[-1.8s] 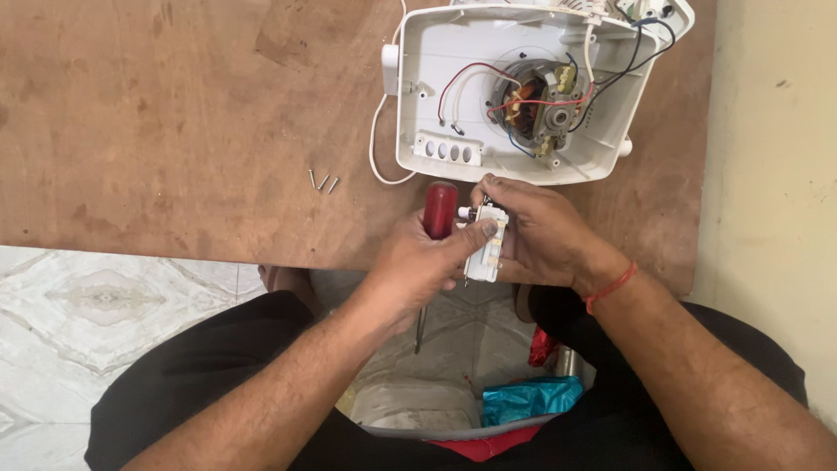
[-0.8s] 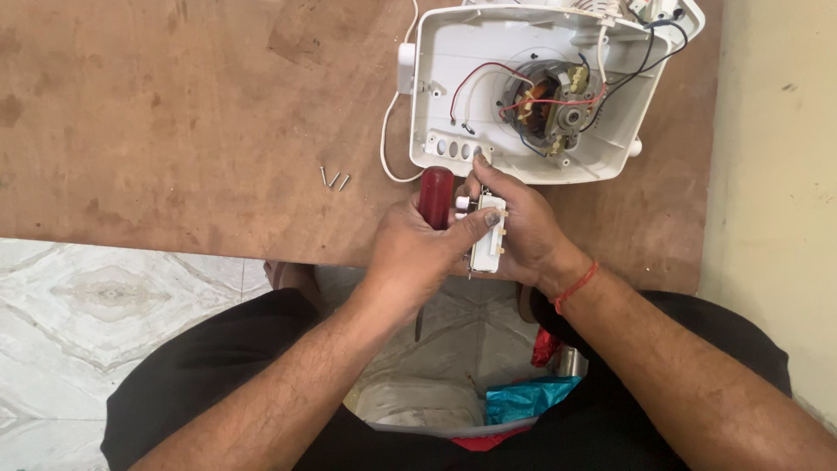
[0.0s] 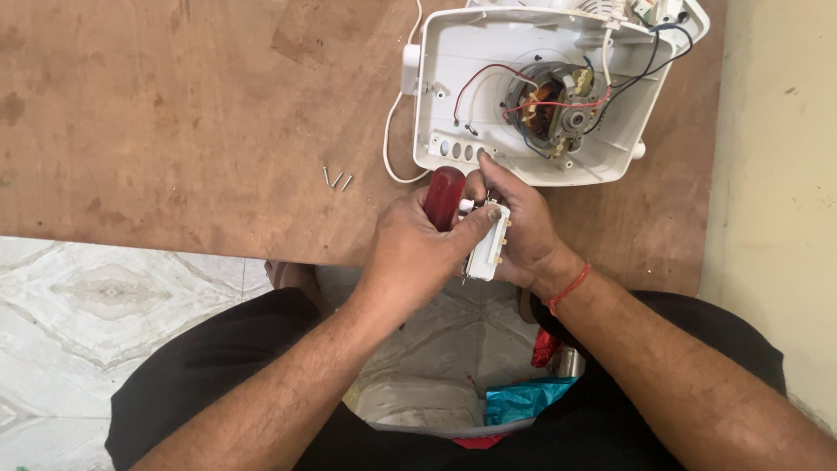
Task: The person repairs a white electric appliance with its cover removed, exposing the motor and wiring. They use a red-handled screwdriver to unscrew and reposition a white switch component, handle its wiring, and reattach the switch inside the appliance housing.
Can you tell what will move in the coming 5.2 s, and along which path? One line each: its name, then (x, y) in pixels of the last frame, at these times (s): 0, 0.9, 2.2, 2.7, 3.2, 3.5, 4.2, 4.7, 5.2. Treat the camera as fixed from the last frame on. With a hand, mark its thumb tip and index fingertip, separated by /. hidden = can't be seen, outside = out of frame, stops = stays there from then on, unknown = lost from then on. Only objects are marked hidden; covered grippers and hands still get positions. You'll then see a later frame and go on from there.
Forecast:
red-handled screwdriver: (438, 218) (381, 158) (428, 132) (470, 186) (568, 108) (549, 113) (541, 121) stops
white push-button switch block: (487, 239) (432, 138) (483, 105) (387, 41) (479, 127) (491, 137) (493, 134) (498, 135) (494, 130)
left hand: (490, 215)/(469, 225) (413, 108)/(412, 129) (472, 91)/(440, 110) (359, 35)/(369, 23) (449, 120)/(474, 128) (476, 133)/(493, 138) stops
right hand: (491, 155)/(483, 198) (455, 232)/(449, 223) (442, 197)/(435, 187) (451, 211)/(455, 208) (539, 113)/(528, 97) (529, 112)/(519, 105) (517, 130)/(509, 122) (557, 99)/(520, 127) (556, 101)/(513, 127)

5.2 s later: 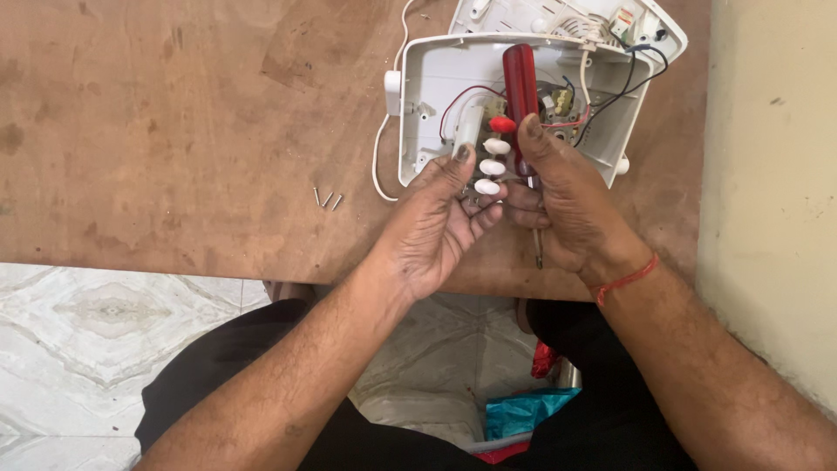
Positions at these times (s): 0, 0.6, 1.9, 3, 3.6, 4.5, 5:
red-handled screwdriver: (526, 141) (522, 141) (510, 155) (520, 134) (526, 139) (637, 111) (595, 106)
white push-button switch block: (480, 148) (471, 141) (462, 144) (454, 137) (464, 152) (445, 130) (445, 136)
left hand: (464, 152)/(476, 157) (456, 144)/(474, 149) (441, 140)/(467, 149) (425, 128)/(453, 140) (444, 143)/(458, 149) (455, 147)/(433, 111) (451, 146)/(436, 123)
right hand: (538, 120)/(499, 145) (508, 139)/(482, 136) (466, 179)/(470, 135) (517, 129)/(482, 125) (492, 137)/(488, 126) (699, 74)/(610, 119) (632, 90)/(596, 92)

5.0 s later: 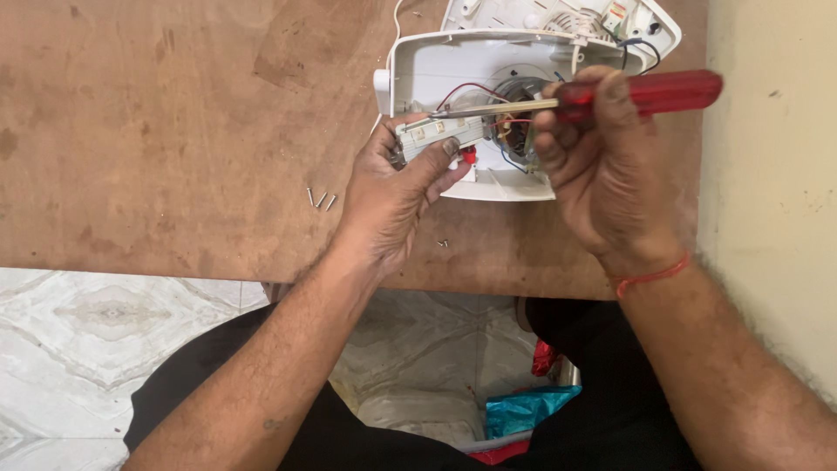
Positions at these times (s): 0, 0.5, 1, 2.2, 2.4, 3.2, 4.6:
red-handled screwdriver: (588, 102) (590, 94) (597, 95) (543, 133) (538, 136) (508, 149) (591, 121)
white push-button switch block: (439, 135) (436, 131) (427, 135) (466, 177) (468, 194) (466, 223) (417, 128)
left hand: (445, 145)/(430, 121) (437, 139)/(427, 117) (446, 146)/(416, 124) (449, 146)/(474, 142) (459, 153)/(482, 170) (467, 186)/(483, 205) (384, 105)/(417, 104)
right hand: (625, 85)/(590, 88) (604, 77)/(585, 86) (584, 85)/(570, 92) (491, 142)/(504, 125) (489, 145)/(502, 126) (475, 172)/(479, 150) (650, 56)/(577, 109)

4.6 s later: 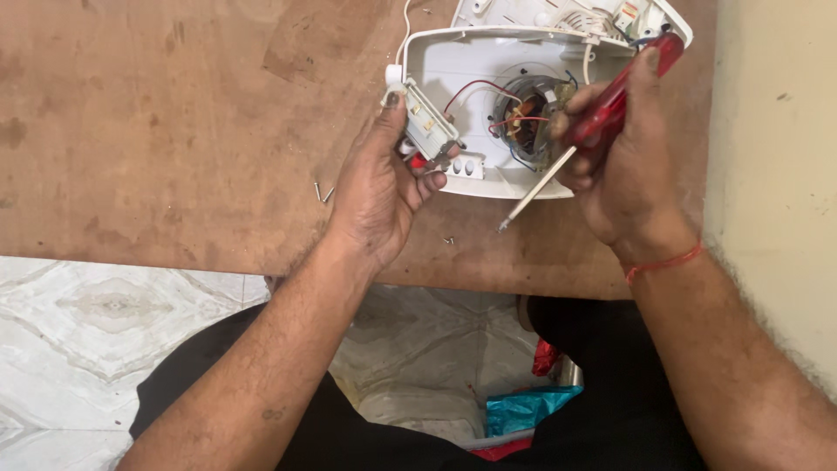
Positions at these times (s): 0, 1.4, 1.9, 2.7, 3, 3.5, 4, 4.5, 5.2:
red-handled screwdriver: (599, 120) (644, 136) (645, 135) (639, 135) (644, 134) (642, 132) (643, 130) (643, 129) (654, 133)
white push-button switch block: (425, 124) (425, 115) (425, 116) (434, 126) (435, 128) (436, 127) (436, 127) (436, 128) (447, 153)
left hand: (393, 101)/(425, 100) (438, 133)/(400, 87) (433, 131)/(399, 86) (444, 137)/(416, 92) (443, 142)/(414, 93) (444, 141)/(416, 94) (442, 141)/(417, 95) (444, 140)/(418, 94) (426, 122)/(457, 133)
right hand: (660, 56)/(586, 108) (580, 128)/(595, 111) (580, 123)/(594, 112) (578, 124)/(595, 114) (584, 121)/(600, 106) (582, 119)/(595, 110) (583, 116)/(595, 111) (588, 117)/(598, 104) (600, 119)/(610, 107)

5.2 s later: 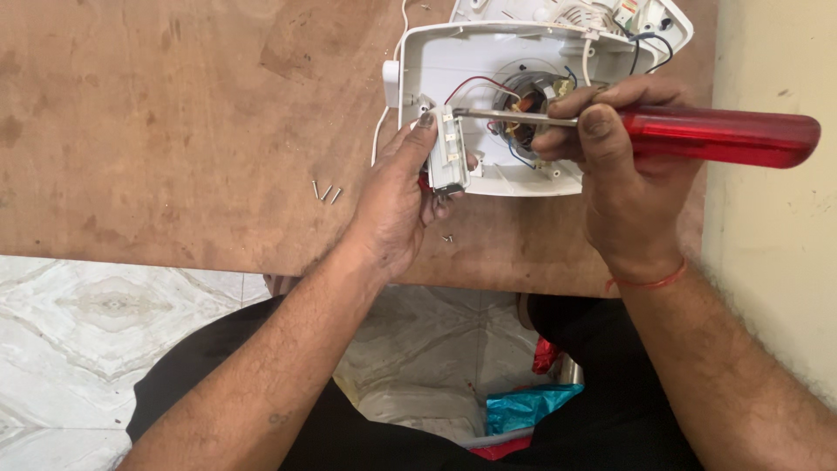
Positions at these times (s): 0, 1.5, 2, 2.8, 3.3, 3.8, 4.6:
red-handled screwdriver: (654, 130) (651, 126) (647, 129) (650, 128) (642, 131) (640, 131) (632, 135)
right hand: (599, 116)/(610, 104) (593, 114)/(602, 105) (590, 115)/(600, 108) (592, 116)/(603, 106) (585, 118)/(598, 108) (582, 119)/(596, 111) (577, 120)/(589, 112)

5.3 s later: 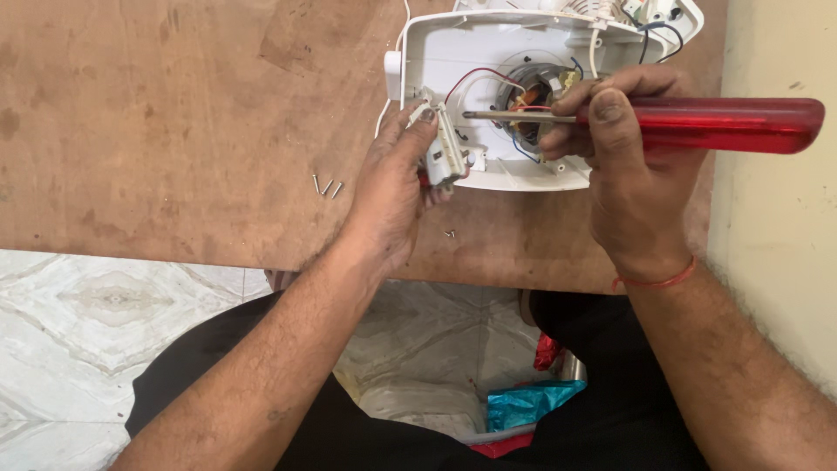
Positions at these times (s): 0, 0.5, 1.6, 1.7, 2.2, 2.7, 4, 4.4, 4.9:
red-handled screwdriver: (659, 122) (655, 130) (616, 176) (613, 179) (602, 191) (619, 174) (629, 175) (653, 161) (650, 167)
white push-button switch block: (439, 144) (426, 153) (437, 154) (437, 154) (430, 150) (437, 157) (435, 158) (422, 160) (420, 164)
left hand: (428, 116)/(441, 99) (431, 111)/(443, 104) (423, 121)/(444, 92) (422, 119)/(444, 89) (418, 121)/(438, 90) (426, 121)/(449, 93) (424, 122)/(446, 98) (404, 107)/(436, 113) (397, 114)/(437, 123)
right hand: (607, 102)/(609, 96) (605, 113)/(601, 111) (543, 166)/(558, 154) (540, 170)/(556, 157) (524, 186)/(539, 178) (554, 165)/(562, 153) (561, 155)/(569, 157) (603, 142)/(595, 144) (597, 153)/(585, 155)

